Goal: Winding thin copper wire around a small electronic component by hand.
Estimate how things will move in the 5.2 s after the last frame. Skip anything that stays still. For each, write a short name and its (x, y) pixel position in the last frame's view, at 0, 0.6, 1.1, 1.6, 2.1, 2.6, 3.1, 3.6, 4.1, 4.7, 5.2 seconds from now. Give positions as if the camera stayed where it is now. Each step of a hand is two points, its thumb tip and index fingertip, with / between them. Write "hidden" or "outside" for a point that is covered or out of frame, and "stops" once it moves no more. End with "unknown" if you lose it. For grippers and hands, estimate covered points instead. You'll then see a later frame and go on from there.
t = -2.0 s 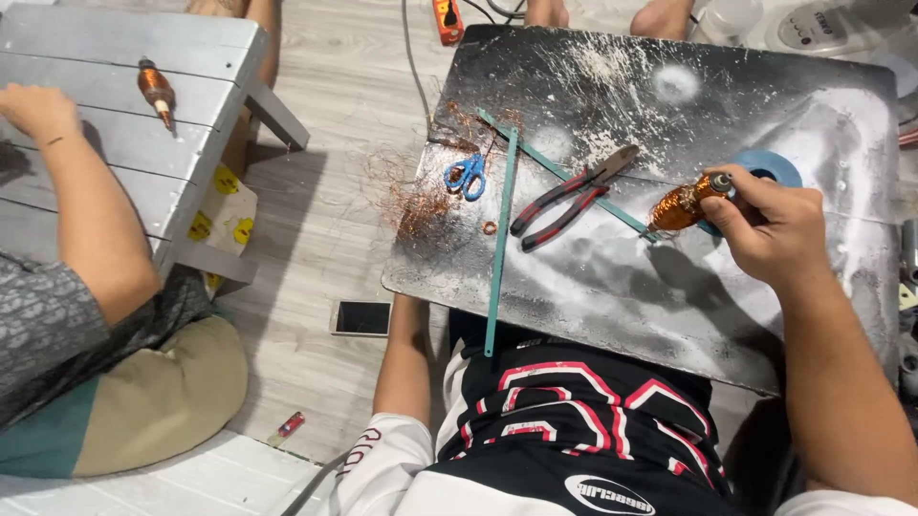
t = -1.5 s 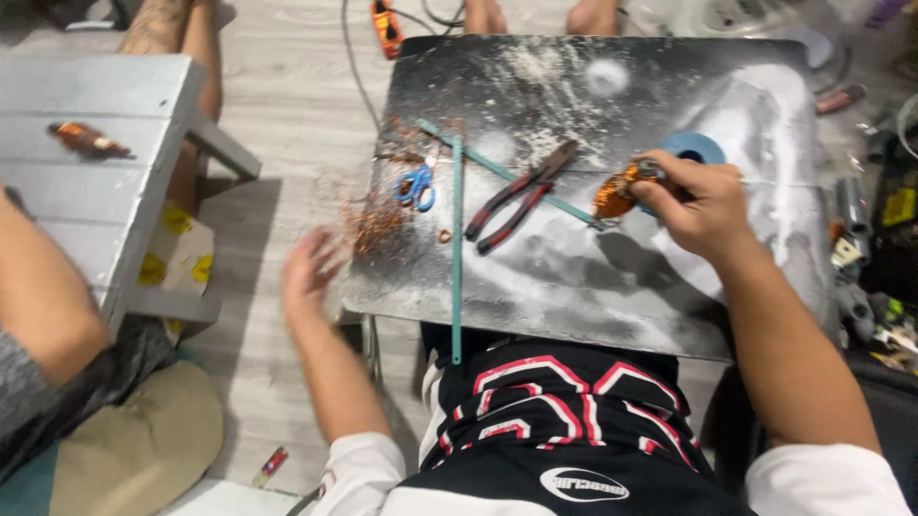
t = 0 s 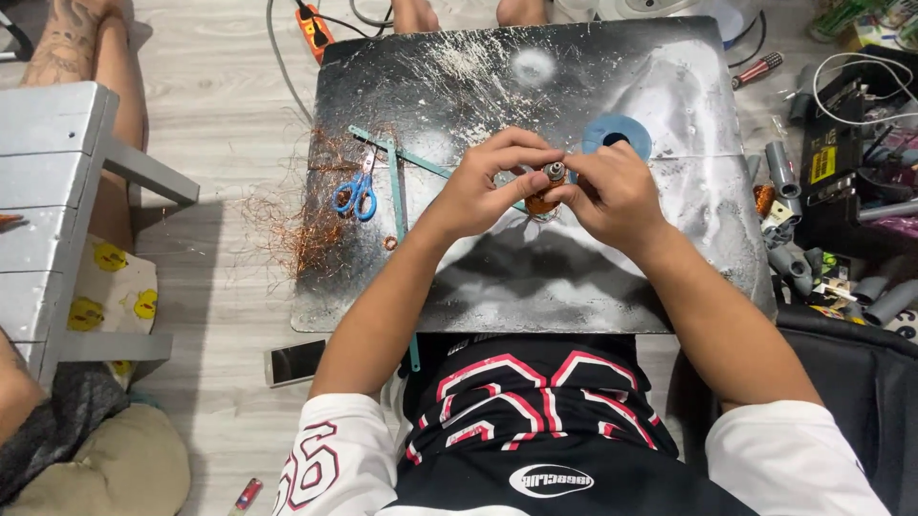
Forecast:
right hand: (544, 191)/(557, 155) (551, 177)/(559, 161) (562, 165)/(562, 164) (563, 161)/(565, 167) (561, 163)/(567, 161) (557, 164)/(564, 163) (555, 163)/(564, 163) (554, 165)/(563, 164) (548, 170)/(562, 169) stops

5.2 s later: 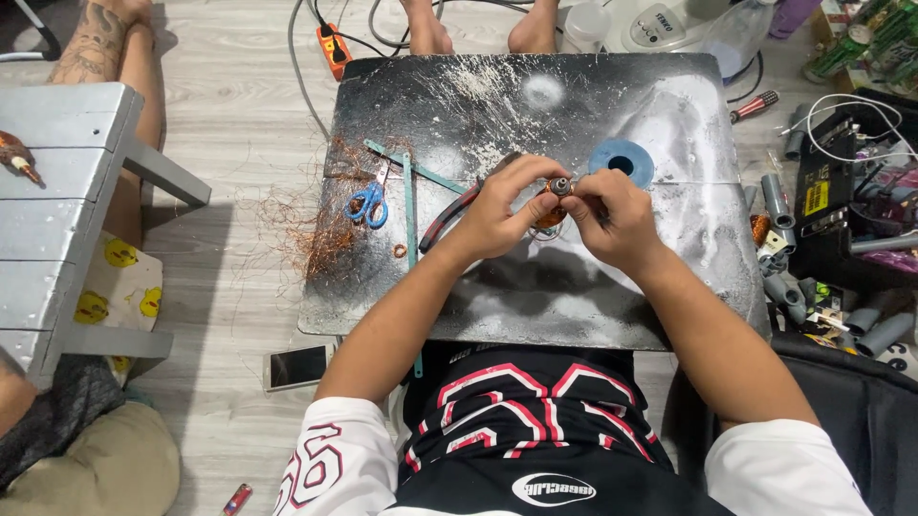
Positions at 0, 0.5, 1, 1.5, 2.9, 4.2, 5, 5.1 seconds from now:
left hand: (558, 194)/(570, 175) (552, 193)/(571, 170) (556, 194)/(563, 156) (553, 186)/(560, 160) (552, 191)/(569, 169) stops
right hand: (560, 195)/(573, 197) (561, 189)/(572, 192) (571, 180)/(570, 185) (571, 178)/(575, 180) (559, 192)/(573, 182) (564, 188)/(571, 175) (567, 179)/(571, 176) (567, 180)/(570, 178)

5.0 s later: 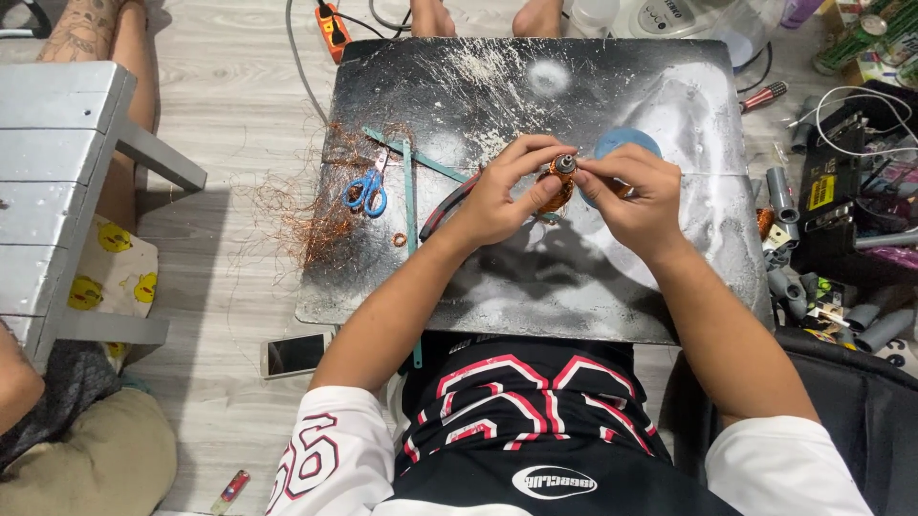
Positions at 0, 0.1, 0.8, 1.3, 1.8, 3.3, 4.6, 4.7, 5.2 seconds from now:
left hand: (562, 185)/(574, 151) (564, 188)/(573, 153) (562, 181)/(569, 150) (565, 187)/(570, 161) (563, 179)/(566, 143) (557, 170)/(567, 136) (548, 161)/(560, 138) stops
right hand: (575, 166)/(578, 163) (574, 167)/(577, 166) (575, 165)/(575, 157) (581, 167)/(580, 158) (570, 160)/(568, 150) (572, 155)/(576, 149) (568, 158)/(571, 149) stops

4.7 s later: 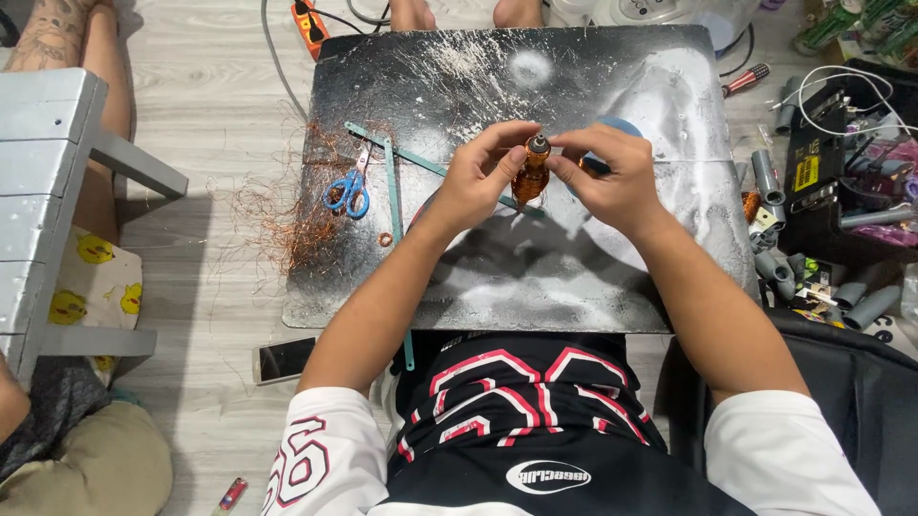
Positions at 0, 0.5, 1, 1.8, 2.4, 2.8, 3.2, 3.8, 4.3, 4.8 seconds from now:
left hand: (526, 154)/(540, 129) (529, 155)/(542, 133) (535, 168)/(542, 137) (533, 164)/(538, 132) (536, 165)/(541, 138) (535, 168)/(543, 135) (528, 160)/(542, 136) (535, 172)/(540, 137) (529, 161)/(546, 139) (530, 162)/(543, 131)

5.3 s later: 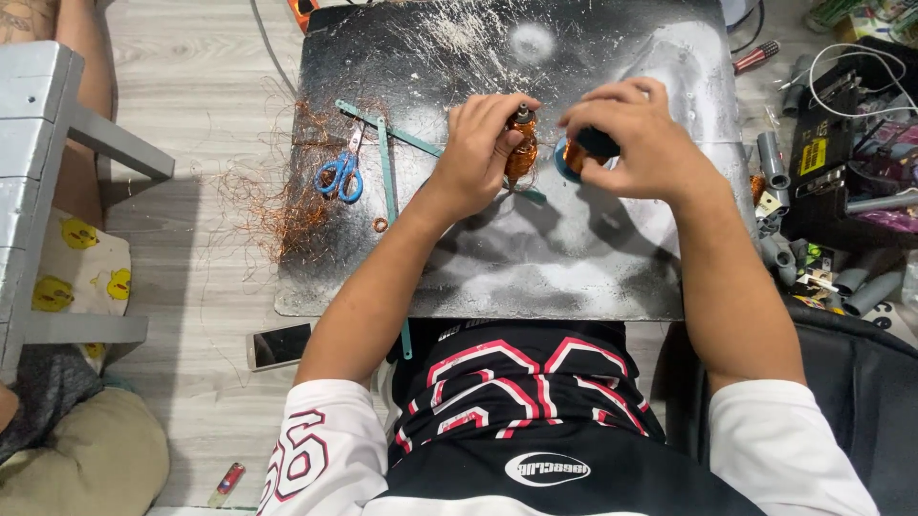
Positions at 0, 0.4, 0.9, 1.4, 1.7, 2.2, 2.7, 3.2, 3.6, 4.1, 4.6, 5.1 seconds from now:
blue spool of copper wire: (591, 145) (622, 116) (620, 104) (648, 81) stops
left hand: (524, 129)/(537, 105) (522, 129)/(539, 104) (513, 124)/(530, 100) (519, 124)/(533, 99) (518, 121)/(532, 98) (522, 131)/(540, 108) (528, 137)/(546, 109) (543, 149)/(549, 110) (537, 140)/(548, 110) (547, 145)/(550, 108) (536, 130)/(550, 102) (529, 128)/(552, 102)
right hand: (588, 164)/(572, 137) (605, 148)/(641, 63) (608, 132)/(624, 57) (624, 97)/(677, 36) (602, 119)/(656, 26) (551, 137)/(555, 134) (551, 132)/(553, 128) (551, 138)/(553, 135) (541, 141)/(554, 137) (548, 131)/(559, 130) (553, 125)/(558, 125) (557, 126)/(559, 112)

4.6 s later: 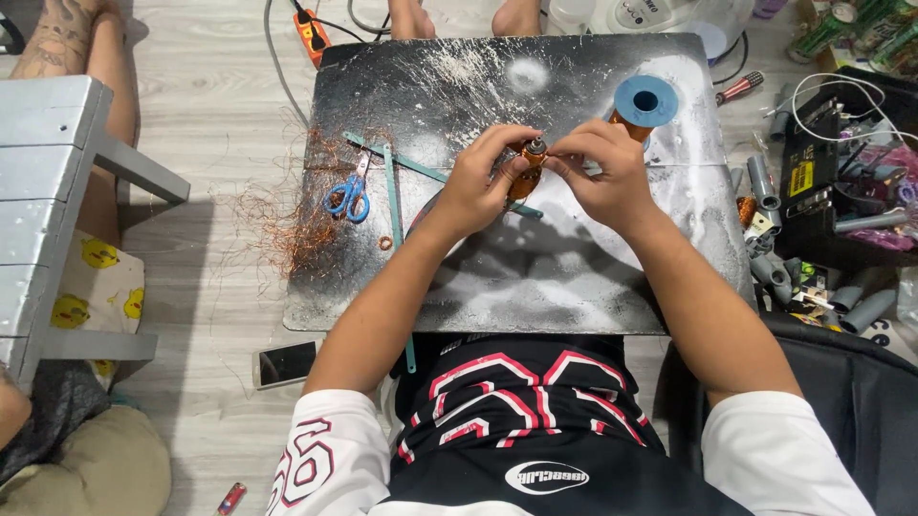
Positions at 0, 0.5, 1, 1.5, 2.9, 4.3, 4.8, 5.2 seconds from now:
left hand: (528, 157)/(541, 132) (522, 155)/(542, 132) (529, 159)/(542, 130) (542, 170)/(538, 135) (525, 161)/(535, 139) (531, 155)/(544, 132) (532, 154)/(549, 132) (541, 165)/(548, 135)

